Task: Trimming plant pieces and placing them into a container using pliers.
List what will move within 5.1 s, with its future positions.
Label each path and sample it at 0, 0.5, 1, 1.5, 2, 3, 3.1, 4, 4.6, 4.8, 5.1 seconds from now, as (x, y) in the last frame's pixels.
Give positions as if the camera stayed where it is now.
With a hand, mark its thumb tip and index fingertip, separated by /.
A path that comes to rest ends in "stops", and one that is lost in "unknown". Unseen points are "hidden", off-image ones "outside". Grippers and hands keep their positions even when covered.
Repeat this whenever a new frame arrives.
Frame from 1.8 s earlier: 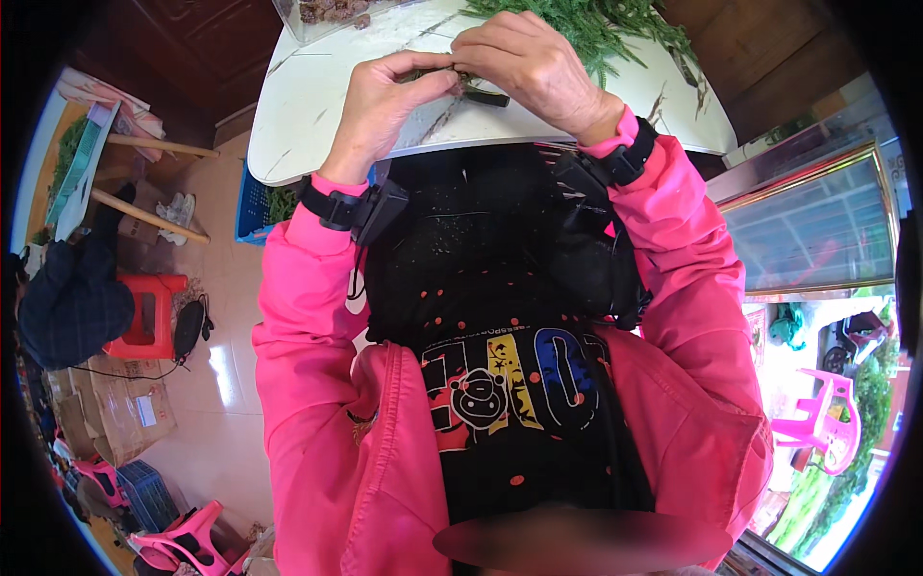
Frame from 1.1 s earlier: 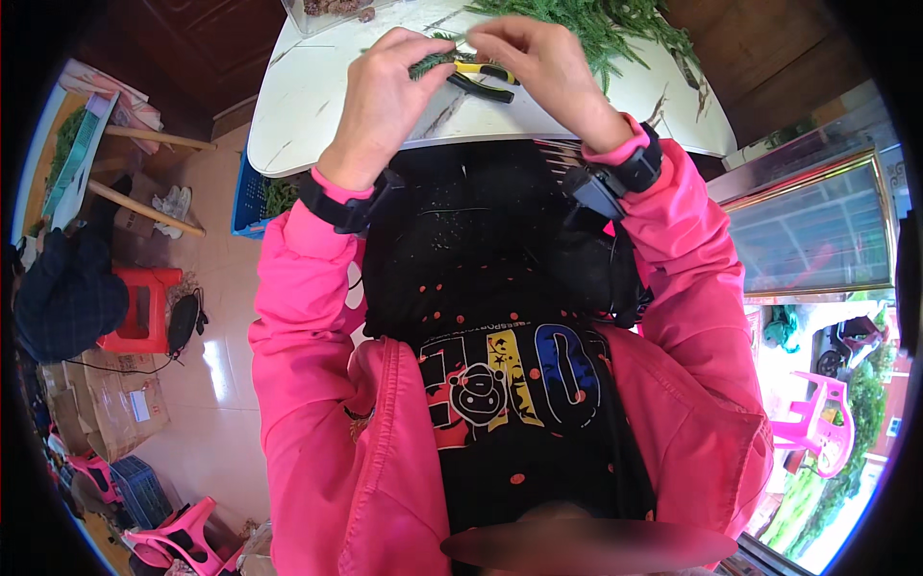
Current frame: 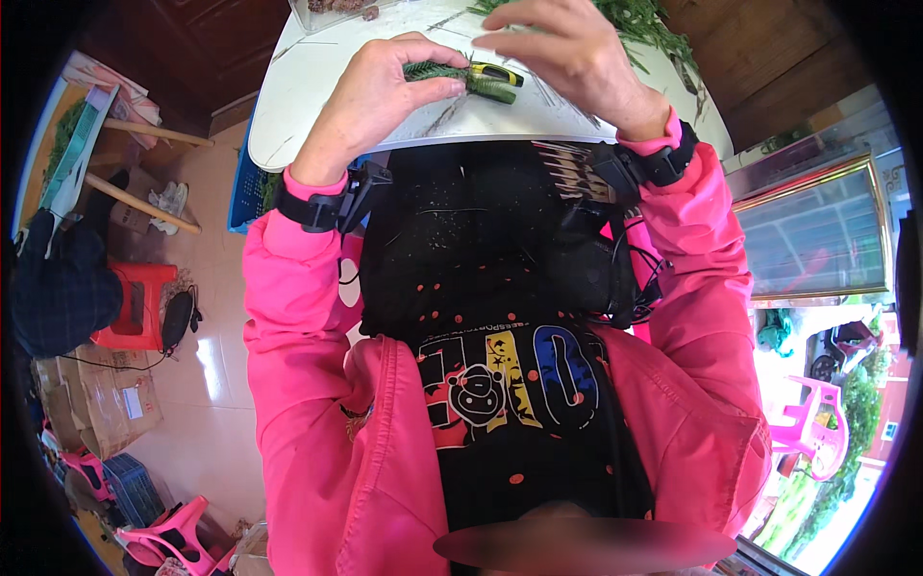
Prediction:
yellow and black needle-nose pliers: (475, 76) (475, 76) (475, 76) (475, 76) (475, 76) (475, 76) (475, 76) (454, 64) (484, 36) (485, 42) (490, 43)
green fir sprig with wire: (454, 73) (463, 76) (468, 78) (461, 70) (472, 78) (470, 38) (467, 35) (392, 21) (386, 32) (400, 36) (402, 37)
left hand: (454, 83)/(458, 65) (462, 84)/(465, 62) (468, 93)/(477, 73) (462, 84)/(469, 64) (473, 91)/(483, 66) (474, 71)/(479, 49) (472, 68)/(476, 46) (399, 31)/(391, 13) (389, 38)/(383, 16) (407, 42)/(402, 24) (409, 44)/(405, 26)
right hand: (506, 48)/(504, 19) (491, 70)/(491, 73) (519, 58)/(503, 47) (525, 62)/(509, 36) (509, 71)/(506, 55) (511, 54)/(502, 52) (514, 49)/(503, 48) (488, 83)/(486, 65) (528, 70)/(505, 63) (528, 73)/(508, 57) (534, 75)/(512, 55)

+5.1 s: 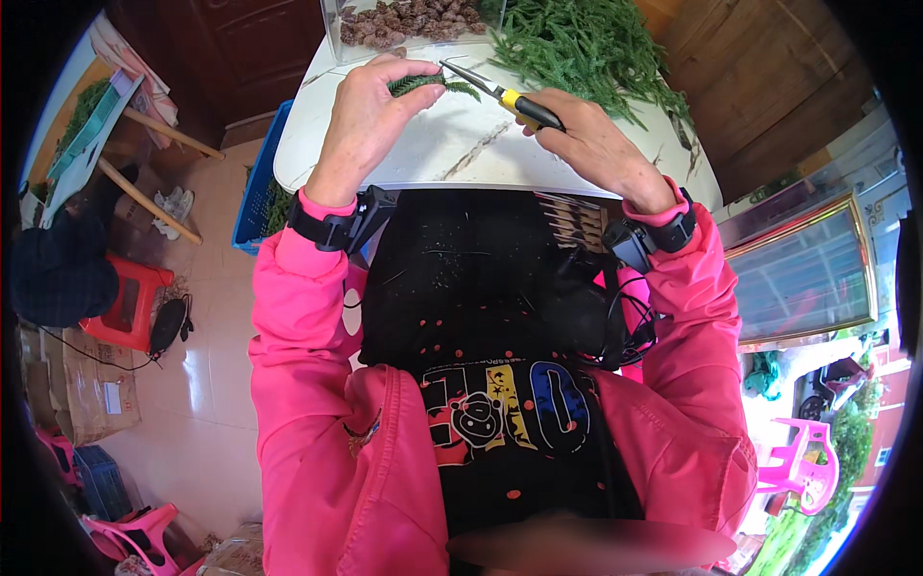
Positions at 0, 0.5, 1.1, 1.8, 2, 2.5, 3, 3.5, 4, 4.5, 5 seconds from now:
yellow and black needle-nose pliers: (512, 101) (513, 103) (520, 114) (513, 124) (512, 121) (502, 124) (514, 129) (514, 130) (484, 140) (528, 91) (493, 85)
green fir sprig with wire: (430, 84) (430, 84) (438, 78) (439, 72) (440, 70) (436, 68) (442, 73) (442, 73) (432, 58) (291, 60) hidden
right hand: (545, 131)/(526, 110) (549, 135)/(527, 105) (539, 144)/(521, 132) (545, 154)/(493, 142) (537, 148)/(491, 143) (525, 158)/(480, 150) (534, 159)/(485, 150) (542, 159)/(491, 147) (511, 167)/(466, 158) (548, 113)/(504, 109) (491, 107)/(489, 94)

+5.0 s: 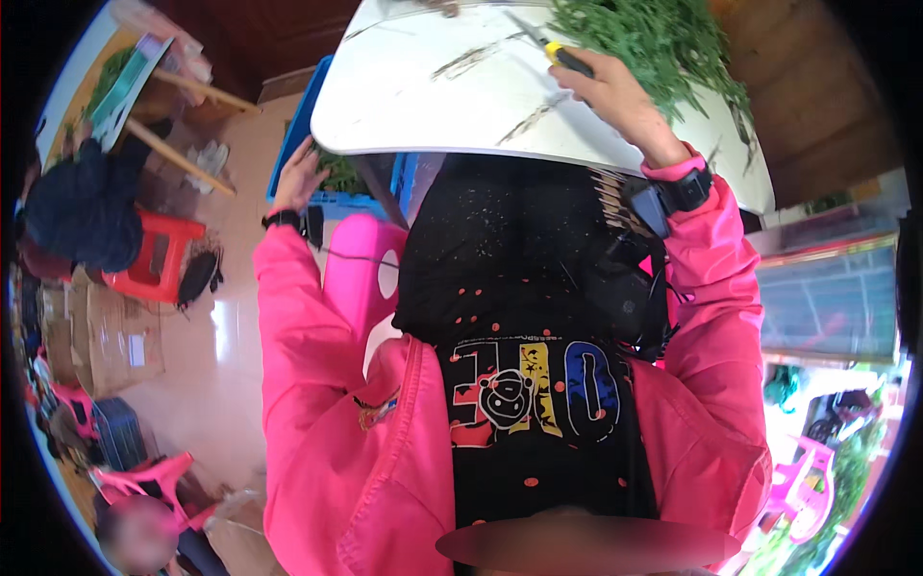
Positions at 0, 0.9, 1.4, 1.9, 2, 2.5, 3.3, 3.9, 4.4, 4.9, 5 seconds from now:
yellow and black needle-nose pliers: (555, 53) (539, 86) stops
left hand: (308, 155)/(305, 141) outside (426, 9)/outside (473, 10)/outside (480, 8)/outside outside outside outside outside stops
right hand: (553, 75)/(550, 61) (658, 118)/(659, 118) (648, 130)/(653, 126) (641, 122)/(647, 121) (646, 124)/(652, 124) (713, 171)/(714, 175) outside outside stops

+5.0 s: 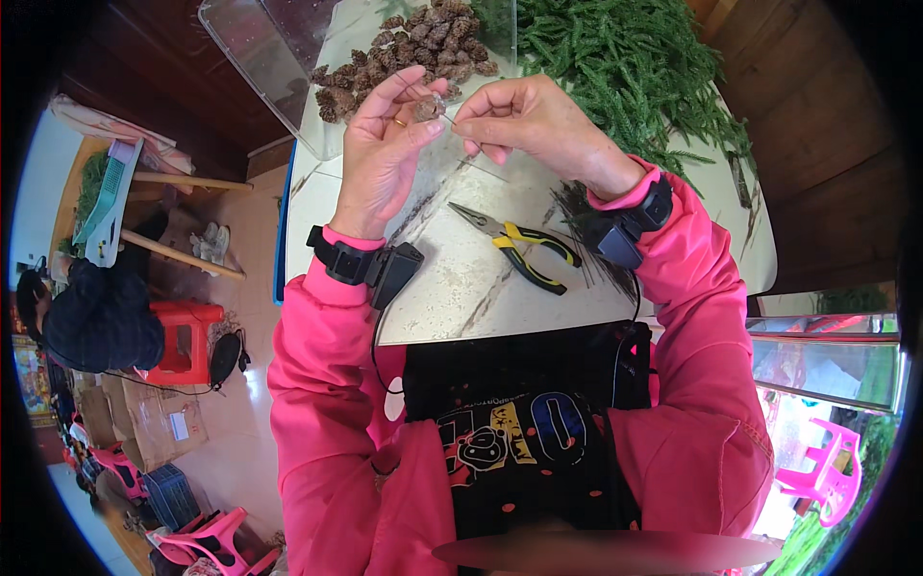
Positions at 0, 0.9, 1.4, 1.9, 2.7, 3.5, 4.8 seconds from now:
small brown pine cone: (427, 108) (440, 113) (438, 119) (454, 125) (446, 128) (446, 122) hidden
left hand: (438, 127)/(422, 70) (416, 107)/(425, 92) (414, 106)/(424, 100) (442, 115)/(459, 109) (453, 126)/(456, 109) (435, 115)/(444, 99) (596, 167)/(614, 167)
right hand: (461, 129)/(455, 133) (460, 125)/(455, 127) (464, 106)/(468, 95) (464, 103)/(469, 106) (461, 111)/(467, 113) (459, 108)/(451, 101) unknown

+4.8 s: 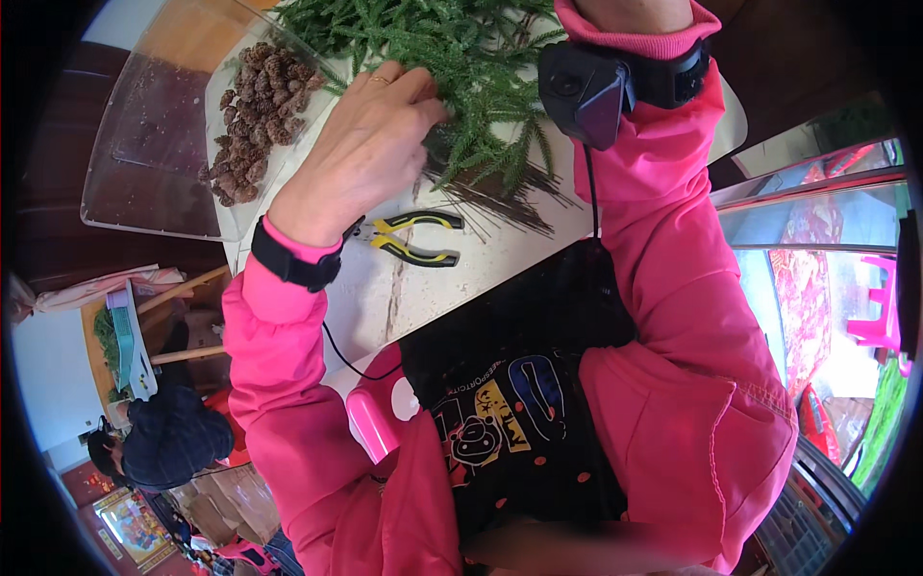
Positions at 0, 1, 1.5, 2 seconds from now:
branched green fir sprig: hidden (275, 156) (286, 169) (293, 177)
left hand: (419, 126)/(441, 112) (242, 176)/(247, 151) (253, 172)/(257, 164) (255, 173)/(264, 152)

